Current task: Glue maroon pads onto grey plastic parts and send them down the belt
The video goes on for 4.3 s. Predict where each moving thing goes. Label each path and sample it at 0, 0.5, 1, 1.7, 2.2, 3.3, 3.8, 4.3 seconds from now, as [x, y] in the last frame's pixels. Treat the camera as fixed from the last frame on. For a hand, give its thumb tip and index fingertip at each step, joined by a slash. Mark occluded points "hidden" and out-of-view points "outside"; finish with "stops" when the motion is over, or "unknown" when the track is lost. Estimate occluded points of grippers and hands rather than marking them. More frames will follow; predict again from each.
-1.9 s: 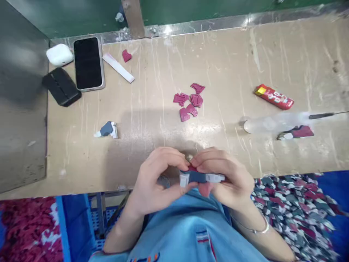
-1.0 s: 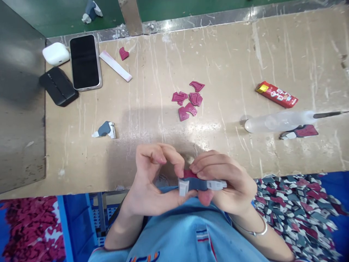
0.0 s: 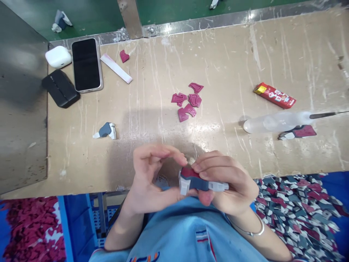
clear glue bottle with needle tip: [278, 122] [278, 122] [278, 122] [278, 122] [278, 122] [242, 147] [220, 154] [218, 162]
grey plastic part with maroon pad: [201, 183] [199, 178] [202, 181] [281, 155] [285, 149] stops
grey plastic part: [214, 4] [214, 4] [214, 4] [214, 4] hidden [174, 156] [172, 155] [171, 155]
left hand: [207, 207]/[176, 160] [197, 191]/[169, 177] [196, 188]/[171, 159] [171, 72]/[173, 41] unknown
right hand: [193, 199]/[196, 178] [193, 193]/[192, 169] [206, 190]/[225, 176] [265, 160]/[286, 156] [327, 187]/[335, 183] [243, 147]/[223, 138] [206, 156]/[206, 144] [202, 164]/[203, 148]

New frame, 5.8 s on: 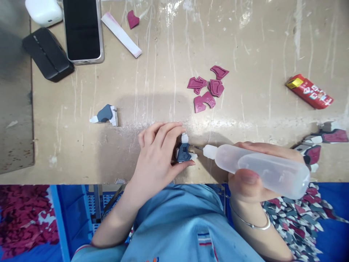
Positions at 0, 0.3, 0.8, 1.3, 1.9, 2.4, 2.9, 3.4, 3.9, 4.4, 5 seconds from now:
clear glue bottle with needle tip: [259, 167] [268, 155] [318, 111] stops
grey plastic part: [184, 150] [181, 151] [178, 144] [179, 142] [178, 139] [186, 149] [185, 154] [203, 153] [211, 159] [254, 148] [250, 145]
maroon pad: [216, 88] [216, 88] [216, 88] [208, 96] [183, 141] [184, 152] [181, 157] [197, 161] [210, 166] [249, 151] [250, 147]
left hand: [197, 157]/[184, 131] [186, 153]/[181, 132] [187, 149]/[173, 123] [187, 149]/[176, 123] [183, 152]/[180, 123] [192, 154]/[179, 124] [205, 163]/[184, 127] [194, 163]/[204, 144] [205, 162]/[206, 153] [181, 43]/[177, 41] outside
right hand: [237, 167]/[236, 145] [300, 159]/[256, 139] [309, 107]/[251, 109] [214, 98]/[209, 104] [191, 156]/[177, 153] [196, 161]/[200, 154] [192, 163]/[202, 169] [201, 168]/[214, 141] [213, 167]/[206, 154] [270, 143]/[250, 137] [251, 152]/[242, 157]

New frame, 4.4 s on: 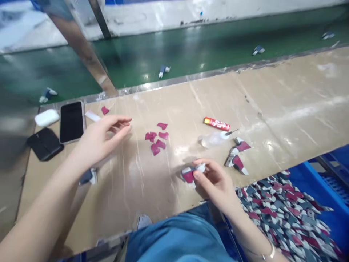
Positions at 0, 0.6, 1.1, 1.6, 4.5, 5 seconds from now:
clear glue bottle with needle tip: [215, 139] [215, 139] [215, 139] [220, 150] [207, 196] [203, 189]
grey plastic part: [191, 174] [197, 170] stops
grey plastic part: [164, 71] [152, 73] [145, 162] [150, 196] [149, 188] [150, 189]
maroon pad: [188, 177] [198, 171] stops
left hand: [131, 127]/[132, 122] [159, 70]/[153, 70] [136, 157]/[135, 149] [161, 206]/[158, 199] [160, 192]/[152, 164] [160, 193]/[153, 165]
right hand: [193, 170]/[191, 165] [200, 175]/[196, 180] [248, 140]/[212, 143] [225, 141]/[199, 156] [171, 210]/[172, 186] [182, 207]/[181, 180]

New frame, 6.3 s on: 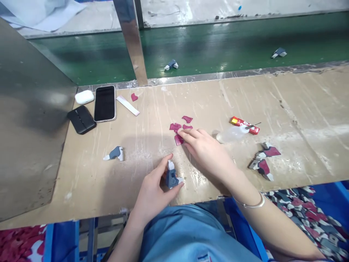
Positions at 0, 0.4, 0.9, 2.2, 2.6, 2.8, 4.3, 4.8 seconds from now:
grey plastic part: [172, 176] [174, 175] [173, 176] [176, 178] [182, 173] [187, 175] [193, 194] [191, 197]
maroon pad: [181, 138] [184, 173] [175, 178] [174, 180] [181, 176] [184, 180] [190, 187] [185, 188]
left hand: [179, 182]/[173, 155] [182, 182]/[175, 152] [176, 188]/[173, 154] [185, 185]/[180, 161] [183, 178]/[179, 170] [185, 181]/[182, 170] [178, 188]/[188, 193] [182, 188]/[184, 199]
right hand: [186, 141]/[177, 137] [193, 171]/[183, 178] [182, 184]/[173, 187] [182, 185]/[189, 189] [184, 184]/[195, 187] [188, 182]/[196, 159] [190, 206]/[185, 185] [184, 204]/[184, 192]

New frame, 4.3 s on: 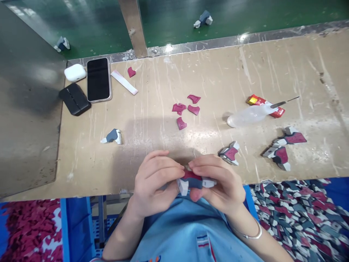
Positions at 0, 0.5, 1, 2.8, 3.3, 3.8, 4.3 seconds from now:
grey plastic part: [230, 154] [230, 154] [230, 154] [230, 154] [292, 138] hidden hidden
grey plastic part: [194, 183] [191, 185] [191, 178] [238, 163] [259, 154] hidden hidden
grey plastic part: [203, 20] [203, 20] [203, 20] hidden [183, 143] [190, 151] [181, 162]
maroon pad: [231, 154] [231, 154] [231, 154] [231, 154] [295, 138] hidden hidden
maroon pad: [191, 175] [185, 176] [185, 170] hidden [261, 155] hidden hidden
left hand: [177, 174]/[188, 180] [182, 175]/[183, 186] [179, 173]/[182, 180] unknown
right hand: [190, 196]/[184, 172] [182, 192]/[183, 181] [193, 192]/[188, 174] [229, 155]/[232, 146] [239, 142]/[245, 138] unknown

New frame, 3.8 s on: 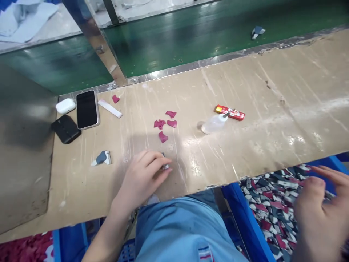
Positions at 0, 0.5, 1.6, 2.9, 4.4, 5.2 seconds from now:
clear glue bottle with needle tip: [215, 123] [214, 124] [198, 165] [204, 170] [232, 132] [237, 131]
grey plastic part: [165, 163] [166, 173] [162, 168] stops
left hand: [164, 165]/[168, 161] [180, 190]/[170, 158] [168, 174]/[154, 170] stops

